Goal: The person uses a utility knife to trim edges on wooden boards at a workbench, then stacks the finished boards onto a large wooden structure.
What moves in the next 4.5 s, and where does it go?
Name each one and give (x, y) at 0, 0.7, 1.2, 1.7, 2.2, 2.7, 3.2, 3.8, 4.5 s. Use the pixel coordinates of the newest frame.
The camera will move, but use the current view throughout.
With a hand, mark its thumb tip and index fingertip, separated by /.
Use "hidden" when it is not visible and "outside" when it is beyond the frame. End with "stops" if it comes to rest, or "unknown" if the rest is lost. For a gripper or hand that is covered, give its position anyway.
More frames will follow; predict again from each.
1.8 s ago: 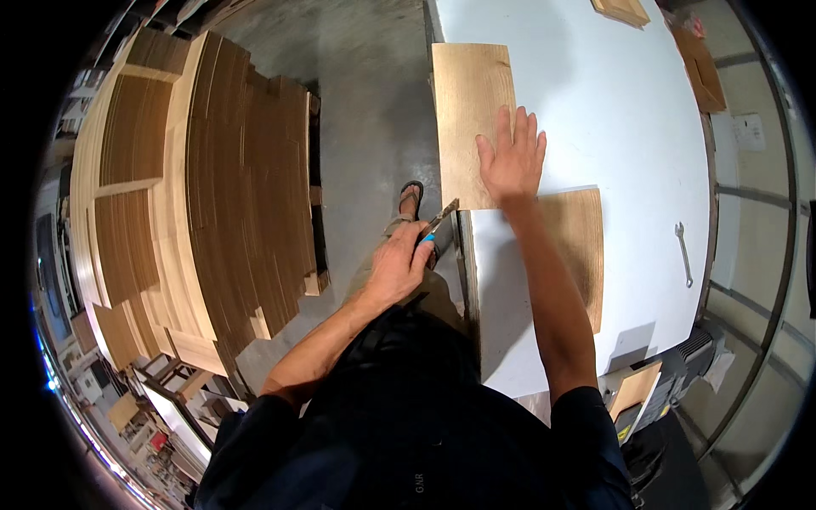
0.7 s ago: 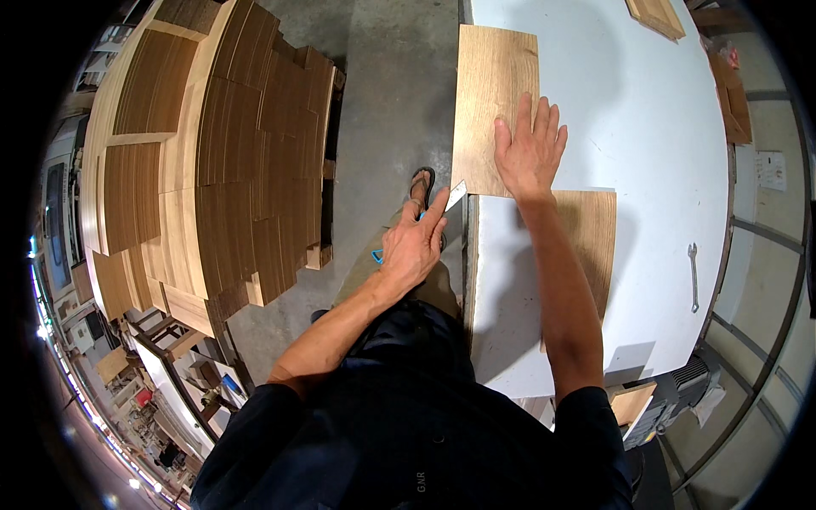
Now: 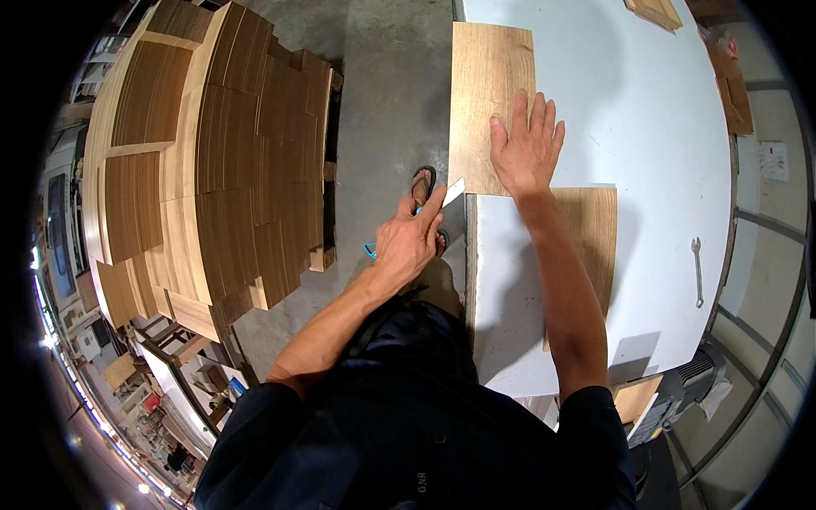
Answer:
blue utility knife: (417, 217) (416, 190) (415, 195) (416, 191) (414, 209) (414, 174) (415, 143) (417, 98) (407, 34)
left hand: (438, 219)/(442, 189) (435, 192)/(440, 163) (438, 198)/(442, 171) (440, 196)/(442, 168) (440, 208)/(442, 178) (444, 174)/(446, 147) (445, 140)/(447, 117) (448, 98)/(445, 79) (423, 33)/(421, 15)

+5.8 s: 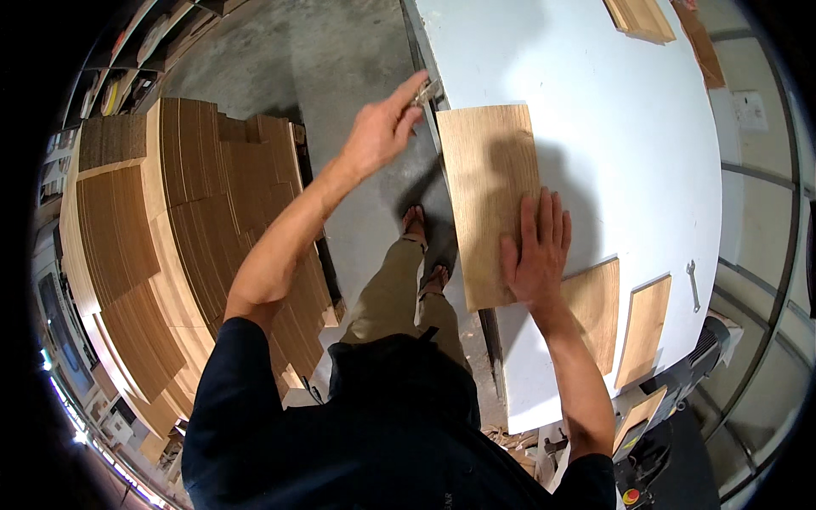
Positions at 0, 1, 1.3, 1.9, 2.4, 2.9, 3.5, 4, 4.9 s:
blue utility knife: (402, 115) (369, 157) (405, 329) (392, 81) (482, 57) stops
light wooden board: (493, 204) (489, 205) (487, 202) (493, 195) (548, 285) (584, 328) (573, 353) hidden hidden
light wooden board: (644, 331) (644, 331) (644, 331) (644, 331) (644, 331) (644, 331) (617, 339) (597, 342) hidden
light wooden board: (639, 418) (639, 418) (639, 418) (639, 418) (639, 418) (639, 418) (639, 418) (636, 415) (595, 341)
left hand: (412, 111)/(426, 79) (413, 142)/(442, 113) (441, 335)/(481, 321) (449, 69)/(484, 53) (555, 223)/(580, 178) (593, 288)/(617, 259) (598, 311)/(622, 273) (572, 328)/(596, 306) (579, 251)/(585, 229)
right hand: (509, 237)/(529, 199) (510, 220)/(527, 186) (509, 217)/(530, 183) (454, 233)/(529, 195) (510, 311)/(577, 267) (588, 354)/(620, 357) (588, 380)/(602, 379) (631, 391)/(631, 381) (566, 379)/(553, 373)

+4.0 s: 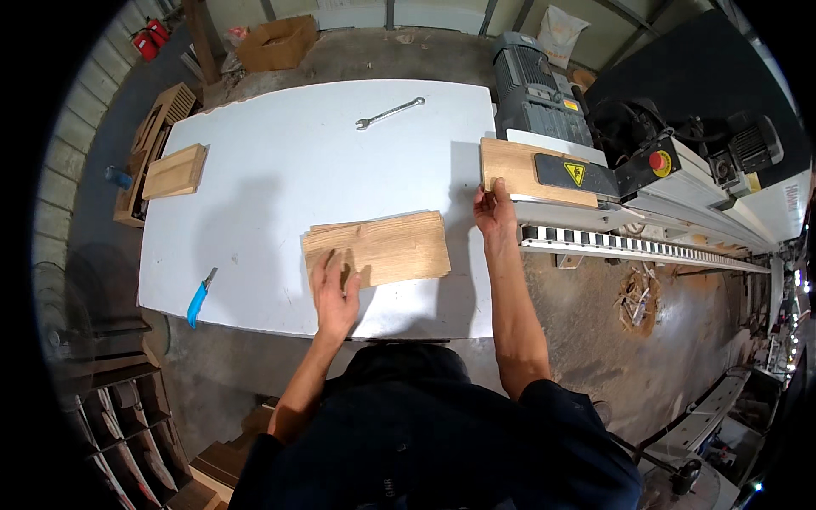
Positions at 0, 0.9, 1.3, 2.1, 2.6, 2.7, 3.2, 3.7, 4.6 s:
light wooden board: (530, 172) (371, 256) (375, 251) (374, 259) (378, 252) (376, 253) (350, 318) outside outside
left hand: (356, 277)/(340, 255) (307, 261)/(297, 252) (332, 252)/(324, 254) (323, 273)/(297, 245) (330, 275)/(304, 250) (331, 276)/(305, 251) (322, 348)/(290, 338) outside outside
right hand: (500, 181)/(489, 182) (440, 273)/(436, 285) (433, 231)/(441, 240) (436, 258)/(447, 231) (455, 250)/(454, 246) (456, 246)/(456, 242) (410, 252)/(411, 244) (301, 451)/(299, 445) outside

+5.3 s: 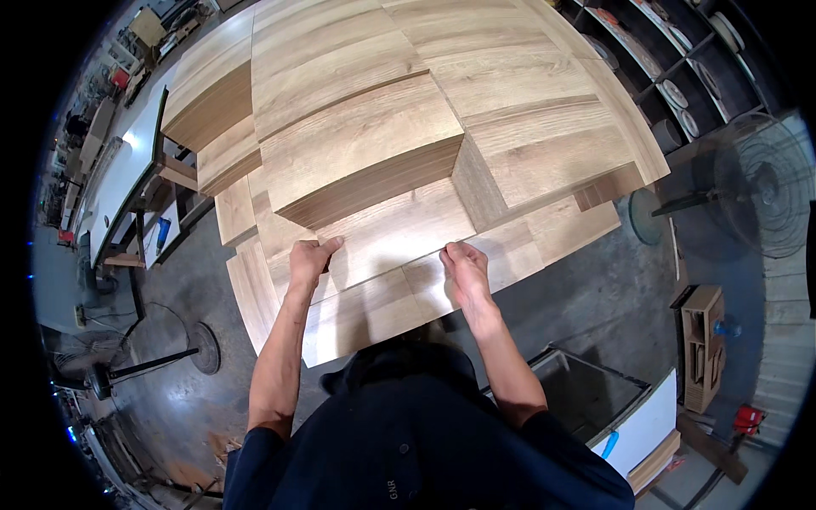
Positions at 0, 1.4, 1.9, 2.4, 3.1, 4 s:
light wooden board: (393, 232) (355, 286) (332, 255) (345, 151) (353, 135) (358, 132)
left hand: (339, 241)/(330, 259) (283, 312)/(274, 286) (260, 289)/(252, 261) (290, 222)/(261, 181) (306, 202)/(278, 160) (306, 204)/(282, 171)
right hand: (449, 244)/(448, 250) (444, 248)/(439, 258) (453, 224)/(433, 221) (445, 153)/(443, 156) (451, 133)/(437, 150) (457, 136)/(438, 155)

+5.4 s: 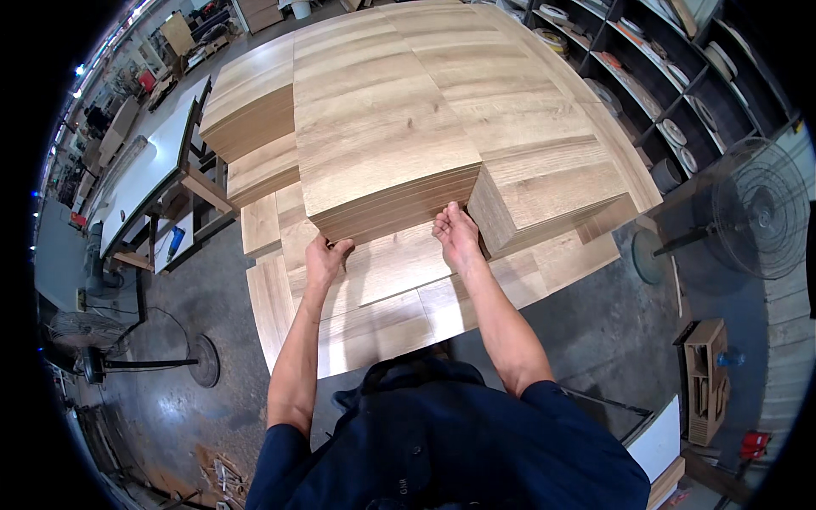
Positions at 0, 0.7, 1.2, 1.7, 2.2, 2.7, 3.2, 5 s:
left hand: (348, 241)/(341, 232) (354, 246)/(341, 231) (347, 252)/(331, 241) (325, 204)/(322, 194) (326, 204)/(324, 188) (339, 233)/(332, 198) (364, 232)/(358, 195) (443, 396)/(454, 378)
right hand: (453, 202)/(447, 210) (458, 203)/(450, 214) (449, 258)/(444, 263) (427, 233)/(423, 233) (428, 223)/(423, 223) (394, 218)/(386, 184) (405, 221)/(390, 186) outside

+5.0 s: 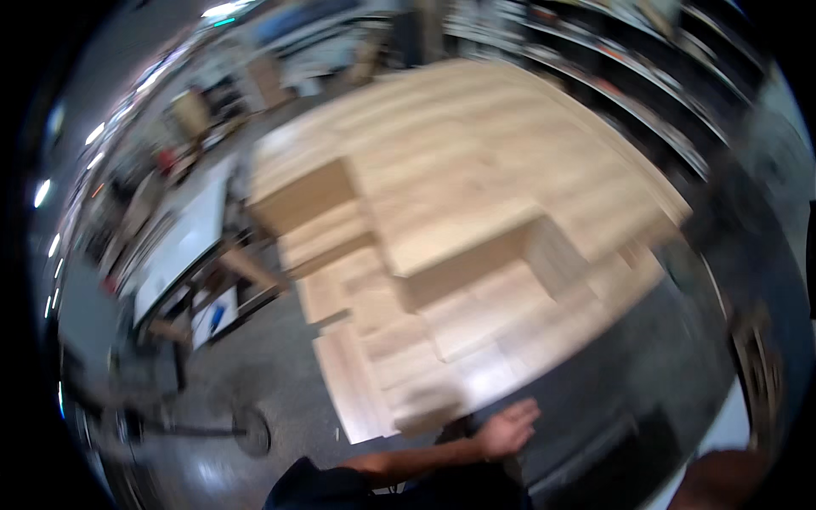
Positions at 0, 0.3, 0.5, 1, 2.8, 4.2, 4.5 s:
small stack of narrow wooden boards: hidden (743, 464) (743, 464) (743, 464) (719, 486) hidden outside
left hand: (528, 430)/(536, 411) (539, 438)/(546, 420) (579, 468)/(589, 455) (656, 502)/(664, 495) (727, 457)/(726, 453) (691, 502)/(708, 507) (683, 507)/outside

